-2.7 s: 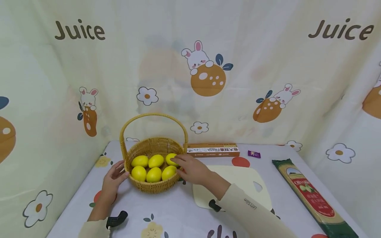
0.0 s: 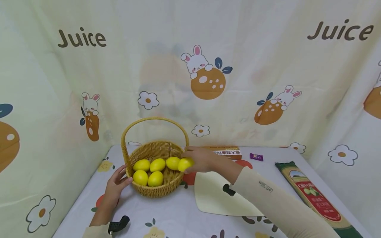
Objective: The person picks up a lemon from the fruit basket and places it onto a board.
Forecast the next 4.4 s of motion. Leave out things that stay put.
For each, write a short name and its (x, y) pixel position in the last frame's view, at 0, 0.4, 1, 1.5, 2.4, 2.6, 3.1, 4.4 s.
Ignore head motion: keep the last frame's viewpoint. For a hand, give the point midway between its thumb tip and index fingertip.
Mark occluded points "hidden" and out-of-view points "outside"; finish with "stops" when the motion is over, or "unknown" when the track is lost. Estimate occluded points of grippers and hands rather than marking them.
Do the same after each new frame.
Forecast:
yellow lemon: (186, 165) (194, 169) (202, 171) stops
right hand: (189, 163) (197, 167) (206, 169) (206, 169) (208, 170) (208, 169) (195, 169) (158, 173)

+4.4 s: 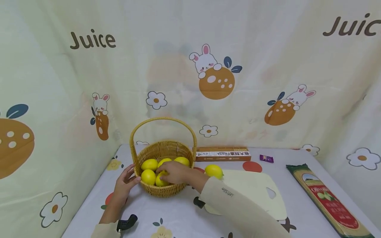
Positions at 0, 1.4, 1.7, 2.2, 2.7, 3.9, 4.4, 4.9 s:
yellow lemon: (162, 179) (167, 176) (169, 175) (175, 171) (183, 169) (218, 166) (231, 169) (237, 174)
right hand: (165, 173) (172, 175) (175, 174) (180, 169) (188, 167) (221, 165) (233, 168) (240, 172)

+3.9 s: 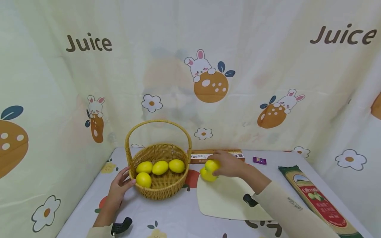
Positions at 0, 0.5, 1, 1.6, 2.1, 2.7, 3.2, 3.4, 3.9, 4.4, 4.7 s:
yellow lemon: (212, 167) (224, 170) (231, 175) (232, 174) stops
right hand: (215, 167) (227, 169) (234, 174) (235, 173) (236, 172) (235, 171) (228, 172) (222, 174) (202, 174) (184, 172) (175, 170)

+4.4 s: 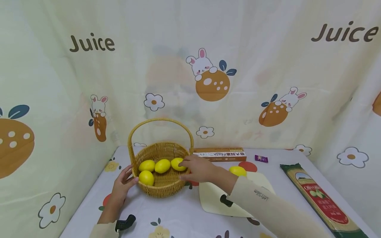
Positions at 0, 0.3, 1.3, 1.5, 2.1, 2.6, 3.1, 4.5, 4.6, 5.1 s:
yellow lemon: (146, 178) (146, 178) (146, 178) (144, 177) (147, 179) (151, 178) (154, 178) (178, 168) (181, 168) (197, 165)
right hand: (186, 170) (178, 169) (151, 172) (149, 175) (151, 177) (155, 175) (159, 175) (184, 167) (186, 167) (201, 165)

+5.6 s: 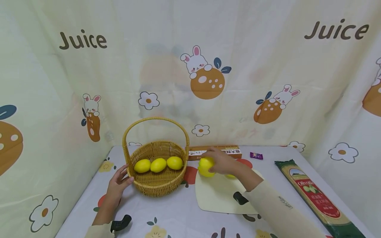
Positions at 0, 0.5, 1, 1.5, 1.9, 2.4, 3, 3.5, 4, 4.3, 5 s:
yellow lemon: (207, 163) (221, 162) (234, 163) (245, 163) (252, 166) (255, 170) (257, 172) stops
right hand: (211, 163) (224, 162) (236, 163) (247, 162) (255, 166) (258, 170) (259, 172) (260, 172) (261, 171) (261, 170) (246, 169)

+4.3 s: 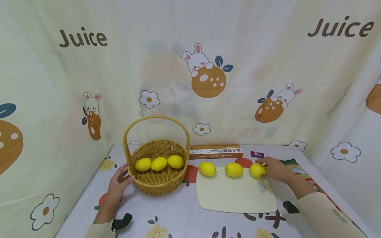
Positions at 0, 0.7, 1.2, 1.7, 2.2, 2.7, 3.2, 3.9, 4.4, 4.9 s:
yellow lemon: (175, 161) (175, 161) (175, 161) (175, 161) (175, 161) (175, 161) (174, 162) (171, 162) (169, 166) (168, 167)
right hand: (262, 169) (247, 168) (221, 160) (200, 160) (188, 160) (180, 163) (176, 162) (175, 158) (176, 163) (175, 162)

